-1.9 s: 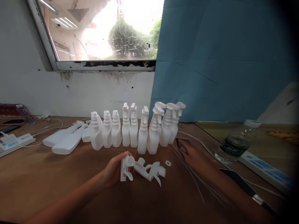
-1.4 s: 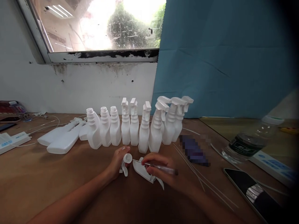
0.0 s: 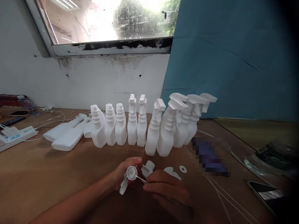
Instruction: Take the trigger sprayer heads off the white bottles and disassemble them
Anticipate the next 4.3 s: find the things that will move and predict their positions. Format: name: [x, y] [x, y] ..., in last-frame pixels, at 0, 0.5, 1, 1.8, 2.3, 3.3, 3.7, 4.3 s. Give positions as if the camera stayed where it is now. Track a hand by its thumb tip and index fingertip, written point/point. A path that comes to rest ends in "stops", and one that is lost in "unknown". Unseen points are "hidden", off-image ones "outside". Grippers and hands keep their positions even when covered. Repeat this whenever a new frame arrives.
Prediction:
metal screwdriver: [146, 182] [154, 186] [196, 192] [207, 164] [200, 161] [198, 166] [203, 165] [219, 154]
white trigger sprayer head: [128, 177] [131, 181] [130, 162] [137, 167] [139, 171] stops
white ring gasket: [132, 172] [136, 177] [165, 156] [180, 174] [180, 174] hidden hidden hidden
left hand: [142, 158]/[136, 169] [144, 160]/[140, 172] [136, 149]/[132, 155] [139, 157]/[138, 157] [140, 158]/[141, 158] [133, 140]/[133, 136] [135, 97]/[129, 90] [136, 102]/[132, 98]
right hand: [155, 194]/[144, 190] [151, 196]/[140, 191] [178, 173]/[167, 168] [192, 151]/[186, 166] [187, 150]/[190, 163] [186, 155]/[191, 170] [191, 154]/[198, 170] [207, 141]/[203, 154]

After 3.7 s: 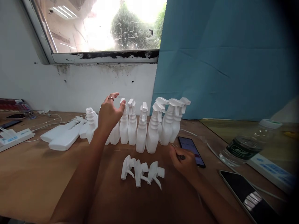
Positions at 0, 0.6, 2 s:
metal screwdriver: [179, 156] [192, 147] [164, 116]
white trigger sprayer head: [123, 103] [123, 104] [152, 109]
white plastic bottle: [124, 130] [124, 130] [155, 169]
left hand: [124, 101]/[120, 95] [125, 105]/[122, 102] [139, 111]/[135, 101]
right hand: [171, 148]/[175, 161] [184, 138]/[181, 148] [142, 117]/[145, 115]

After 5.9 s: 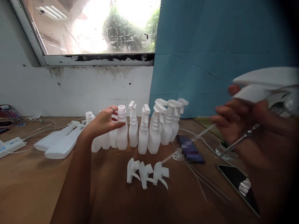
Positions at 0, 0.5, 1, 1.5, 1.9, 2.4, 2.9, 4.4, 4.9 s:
metal screwdriver: [248, 134] [215, 168] [196, 138] [180, 156] [161, 177] [158, 161] [158, 169] [145, 174] [161, 174]
white trigger sprayer head: [266, 87] [196, 136] [186, 132] [184, 138] [139, 157] [131, 156] [130, 154] [131, 166] [129, 158]
thin plastic dip tube: [194, 139] [219, 205] [206, 177] [212, 201] hidden hidden hidden hidden hidden
white ring gasket: hidden hidden hidden hidden hidden [132, 153] hidden [136, 166] [138, 161]
left hand: [126, 122]/[125, 118] [127, 123]/[126, 118] [126, 122]/[126, 108] [155, 151]/[151, 130] [144, 164]/[143, 157] [130, 148]/[134, 161] [134, 151]/[131, 159] [133, 152]/[135, 168] [132, 150]/[131, 163]
right hand: [248, 98]/[234, 91] [196, 142]/[205, 151] [184, 135]/[185, 133] [184, 147]/[181, 144] [153, 162]/[145, 148] [156, 161]/[150, 159] [154, 166]/[149, 167] [147, 181]/[139, 175] [154, 170]/[146, 172]

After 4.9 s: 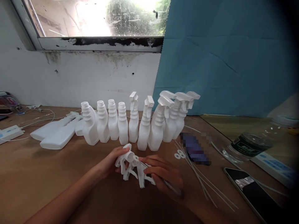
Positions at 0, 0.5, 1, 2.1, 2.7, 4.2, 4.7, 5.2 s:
metal screwdriver: [161, 178] [203, 156] [200, 154] [198, 152] [212, 143] hidden hidden hidden
white trigger sprayer head: [126, 156] [119, 157] [118, 162] [115, 173] stops
white trigger sprayer head: [134, 98] [134, 98] [134, 98] [135, 98] [148, 84] [220, 216] [247, 206] [263, 200]
white plastic bottle: [134, 128] [134, 128] [134, 128] [136, 129] [145, 189] hidden hidden [118, 141]
white ring gasket: [136, 159] [173, 154] [172, 159] stops
left hand: [130, 147]/[128, 161] [127, 153]/[114, 159] [127, 153]/[110, 161] [138, 98]/[135, 92] [145, 72]/[146, 74] unknown
right hand: [153, 171]/[144, 174] [187, 145]/[185, 156] [186, 146]/[185, 158] [187, 147]/[188, 159] [195, 136]/[177, 140] outside/[182, 185] unknown

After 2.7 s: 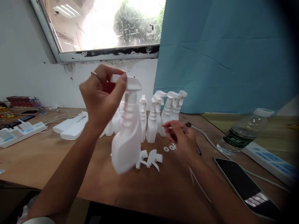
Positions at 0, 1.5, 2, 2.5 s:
white trigger sprayer head: [128, 86] [181, 169] [212, 173] [235, 176]
white plastic bottle: [127, 141] hidden hidden [117, 125]
right hand: [171, 122]/[162, 127] [178, 177]/[161, 156] unknown

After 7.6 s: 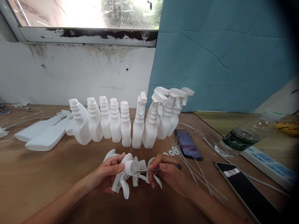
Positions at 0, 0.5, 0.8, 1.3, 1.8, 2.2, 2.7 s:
metal screwdriver: [159, 169] [169, 186] [192, 158] [199, 149] [193, 148] [186, 155] [189, 159]
white trigger sprayer head: [126, 172] [125, 160] [112, 149] [110, 152] [107, 151] [89, 153] [89, 153]
white ring gasket: [134, 167] [139, 158] [163, 144] [161, 158] stops
left hand: [125, 164]/[130, 165] [126, 158]/[130, 157] [116, 147]/[117, 143] [115, 147]/[117, 144] [113, 147]/[114, 140] [138, 126]/[139, 111] [145, 106]/[144, 97]
right hand: [160, 164]/[153, 170] [155, 173]/[143, 167] [174, 146]/[165, 146] [182, 139]/[174, 143] [179, 140]/[174, 145] [174, 147]/[170, 151] [176, 148]/[171, 151]

